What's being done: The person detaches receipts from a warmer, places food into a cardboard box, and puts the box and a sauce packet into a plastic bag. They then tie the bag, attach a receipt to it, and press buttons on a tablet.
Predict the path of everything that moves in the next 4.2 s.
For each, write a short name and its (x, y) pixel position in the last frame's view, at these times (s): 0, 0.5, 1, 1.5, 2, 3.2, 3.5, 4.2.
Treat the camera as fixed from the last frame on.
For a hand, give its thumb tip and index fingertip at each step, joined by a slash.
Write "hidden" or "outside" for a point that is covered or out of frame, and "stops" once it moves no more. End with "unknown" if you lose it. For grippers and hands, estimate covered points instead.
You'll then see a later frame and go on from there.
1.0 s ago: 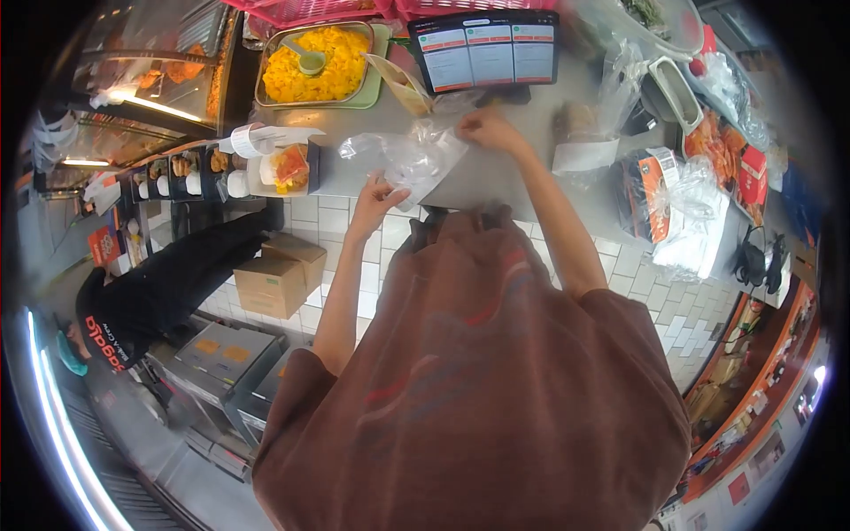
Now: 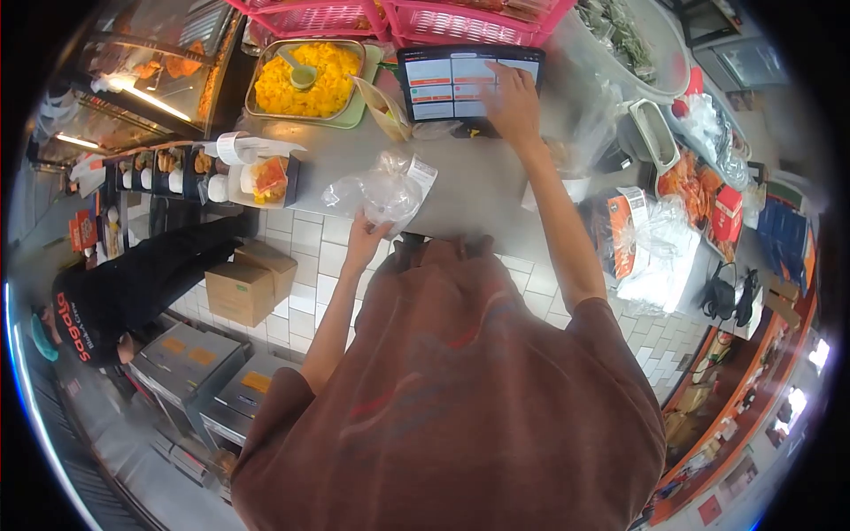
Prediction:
right hand: (485, 88)/(488, 68) (480, 126)/(480, 116) (484, 119)/(482, 110) (506, 86)/(504, 77) (481, 127)/(479, 117) (488, 129)/(484, 119) (484, 126)/(481, 116) (495, 118)/(492, 109)

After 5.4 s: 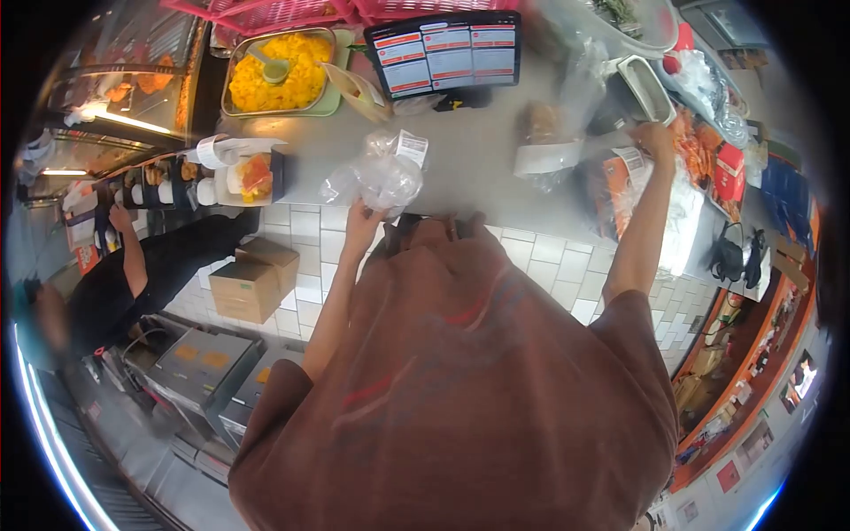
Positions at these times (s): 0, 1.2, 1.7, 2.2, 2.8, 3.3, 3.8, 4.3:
clear plastic bag with receipt attached: (385, 174) (388, 181) (392, 180) (395, 176) (385, 172) (383, 172) (434, 155) (540, 141)
left hand: (387, 209)/(385, 194) (386, 203)/(382, 193) (382, 207)/(381, 193) (383, 211)/(376, 192) (380, 196)/(360, 175) (380, 200)/(359, 176) (436, 157)/(432, 144) (564, 160)/(550, 124)
right hand: (631, 134)/(636, 135) (460, 99)/(471, 94) (427, 117)/(437, 110) (438, 128)/(448, 126) (430, 92)/(438, 84) (424, 100)/(428, 92) (565, 130)/(600, 122) (649, 225)/(677, 223)

